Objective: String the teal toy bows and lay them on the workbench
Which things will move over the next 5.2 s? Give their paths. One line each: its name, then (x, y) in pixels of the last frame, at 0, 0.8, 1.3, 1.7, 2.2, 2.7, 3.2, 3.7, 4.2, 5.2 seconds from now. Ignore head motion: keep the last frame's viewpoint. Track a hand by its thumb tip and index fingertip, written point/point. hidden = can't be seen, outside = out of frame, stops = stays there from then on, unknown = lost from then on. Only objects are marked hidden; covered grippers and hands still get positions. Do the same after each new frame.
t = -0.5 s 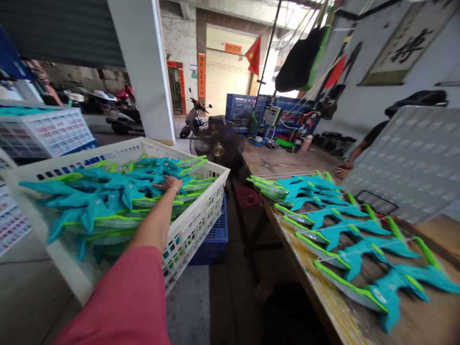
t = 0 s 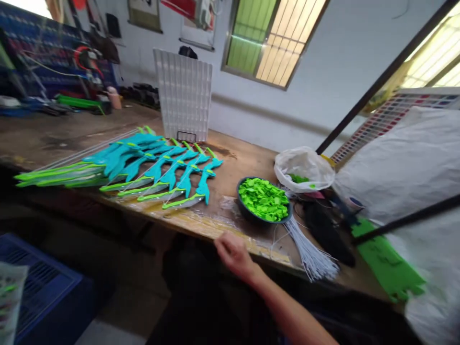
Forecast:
teal and green toy bow: hidden (112, 220) (126, 241) (166, 263) (166, 303) (166, 311) (168, 311) (175, 301) (182, 288) (85, 246)
small green plastic cap: hidden hidden (262, 186) (217, 232) (163, 321) (167, 317) (169, 312) (178, 306) (178, 291) hidden
right hand: (218, 239)/(218, 248) (248, 187)/(249, 195) (255, 181)/(255, 187) (217, 234)/(217, 227) (168, 317)/(163, 320) (169, 303)/(171, 309) (170, 301)/(174, 305) (175, 305)/(171, 288) (179, 293)/(176, 282) (246, 197)/(248, 202)

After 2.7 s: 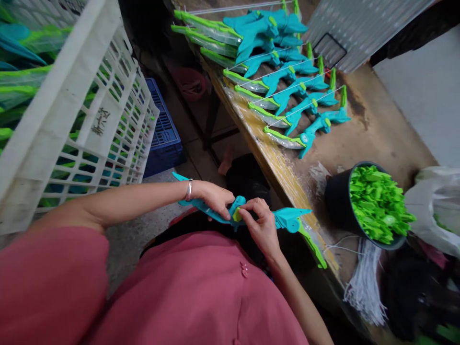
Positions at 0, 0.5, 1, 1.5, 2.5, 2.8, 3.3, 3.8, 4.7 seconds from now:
teal and green toy bow: (236, 210) (236, 211) (239, 208) (245, 205) (237, 116) (229, 130) (232, 150) (235, 153) (238, 164)
small green plastic cap: (236, 215) (237, 213) (240, 213) (242, 203) hidden hidden hidden hidden hidden
left hand: (227, 221)/(224, 217) (227, 219)/(225, 217) (237, 221)/(229, 214) (240, 215)/(233, 208) (238, 118)/(241, 136) (235, 135)/(239, 141) (223, 158)/(227, 145) (237, 168)/(234, 155) (239, 172)/(236, 169)
right hand: (241, 208)/(240, 213) (241, 207)/(241, 211) (239, 211)/(239, 198) (242, 205)/(243, 197) (356, 185)/(350, 192) unknown

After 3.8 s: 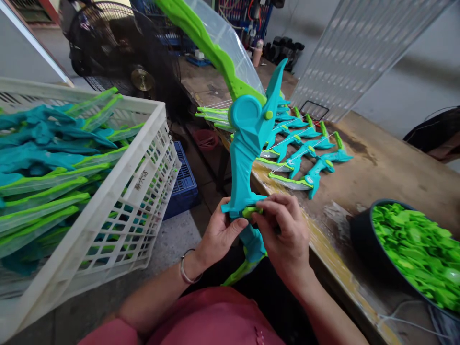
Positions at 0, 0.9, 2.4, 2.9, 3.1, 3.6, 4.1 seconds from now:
teal and green toy bow: (243, 205) (246, 214) (175, 201) (201, 225) (229, 258) (240, 264) (238, 263)
small green plastic cap: hidden hidden (173, 199) (198, 226) (229, 262) (241, 268) (239, 266)
small green plastic cap: (250, 211) (255, 219) hidden hidden hidden hidden hidden
left hand: (245, 217)/(242, 205) (248, 221)/(245, 217) (193, 215)/(196, 186) (230, 239)/(232, 211) (260, 275)/(259, 252) (267, 287)/(265, 267) (265, 292)/(260, 264)
right hand: (257, 212)/(255, 204) (251, 220)/(251, 207) unknown

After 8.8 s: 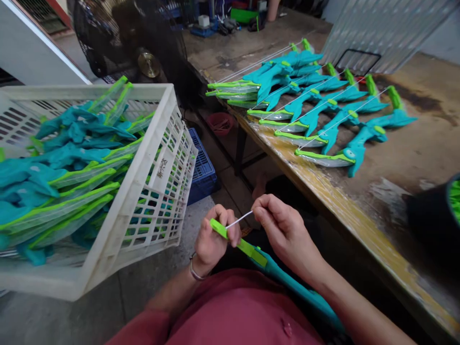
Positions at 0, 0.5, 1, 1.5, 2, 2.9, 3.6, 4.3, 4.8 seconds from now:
teal and green toy bow: (309, 297) (295, 308) (295, 306) (292, 302) (292, 300) (240, 246) (225, 231) (240, 260) (274, 274)
white bowstring: (240, 218) (230, 233) (228, 231) (225, 228) (221, 237) (225, 239) (296, 272) (305, 257) (257, 226)
left hand: (207, 215)/(225, 227) (204, 229)/(222, 243) (205, 230)/(223, 243) (205, 227)/(222, 240) (208, 227)/(220, 239) (209, 233)/(223, 245) (209, 218)/(227, 232) (229, 206)/(240, 209) (239, 212)/(244, 216)
right hand: (253, 208)/(254, 221) (249, 224)/(244, 235) (244, 223)/(241, 235) (239, 227)/(234, 238) (229, 236)/(226, 243) (231, 227)/(232, 243) (228, 229)/(223, 232) (235, 215)/(228, 214) (259, 192)/(258, 197)

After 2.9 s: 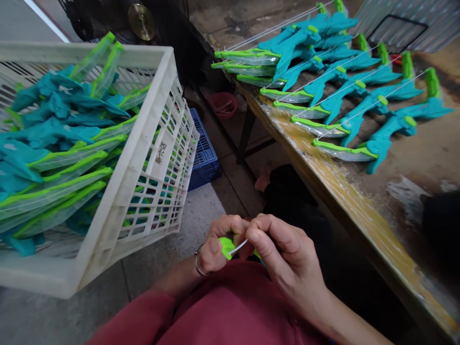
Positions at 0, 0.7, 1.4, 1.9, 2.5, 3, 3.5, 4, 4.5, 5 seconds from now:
teal and green toy bow: (259, 257) (239, 234) (251, 263) (290, 282) (269, 268) (271, 270) (298, 291) (298, 290) (298, 285) (298, 281)
white bowstring: (239, 246) (336, 300) (333, 270) (271, 227) (353, 290) (357, 300) (367, 314) (369, 310) (367, 305) (366, 299)
left hand: (222, 240)/(236, 251) (221, 221)/(239, 233) (240, 202)/(249, 204) (251, 210)/(255, 213) (252, 205)/(253, 213) (253, 208)/(253, 216) (250, 213)/(251, 220) (250, 215)/(250, 221) (253, 210)/(252, 219) (257, 211)/(255, 215)
right hand: (248, 233)/(247, 250) (243, 234)/(238, 238) (248, 214)/(240, 213) (277, 189)/(273, 194) (254, 221)/(250, 222) (259, 221)/(253, 222) (250, 218)/(255, 219) (249, 217)/(258, 225) (259, 216)/(258, 223) (261, 212)/(262, 220)

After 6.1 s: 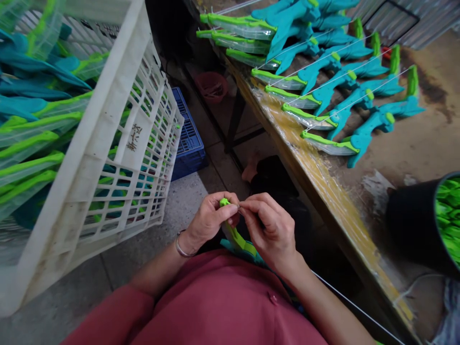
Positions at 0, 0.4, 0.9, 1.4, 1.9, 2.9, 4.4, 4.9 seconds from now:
teal and green toy bow: (257, 259) (251, 256) (254, 254) (261, 259) (239, 246) (299, 12) stops
white bowstring: (339, 293) (337, 290) (334, 286) (338, 290) (353, 317) outside outside outside
left hand: (239, 206)/(236, 213) (239, 205)/(238, 212) (238, 201)/(236, 210) (238, 201)/(238, 208) (256, 212)/(250, 220) outside unknown
right hand: (246, 208)/(238, 212) (245, 208)/(240, 212) (250, 206)/(245, 211) (241, 206)/(239, 210) (259, 228)/(254, 236) (263, 223)/(254, 218) (276, 227)/(268, 224) outside

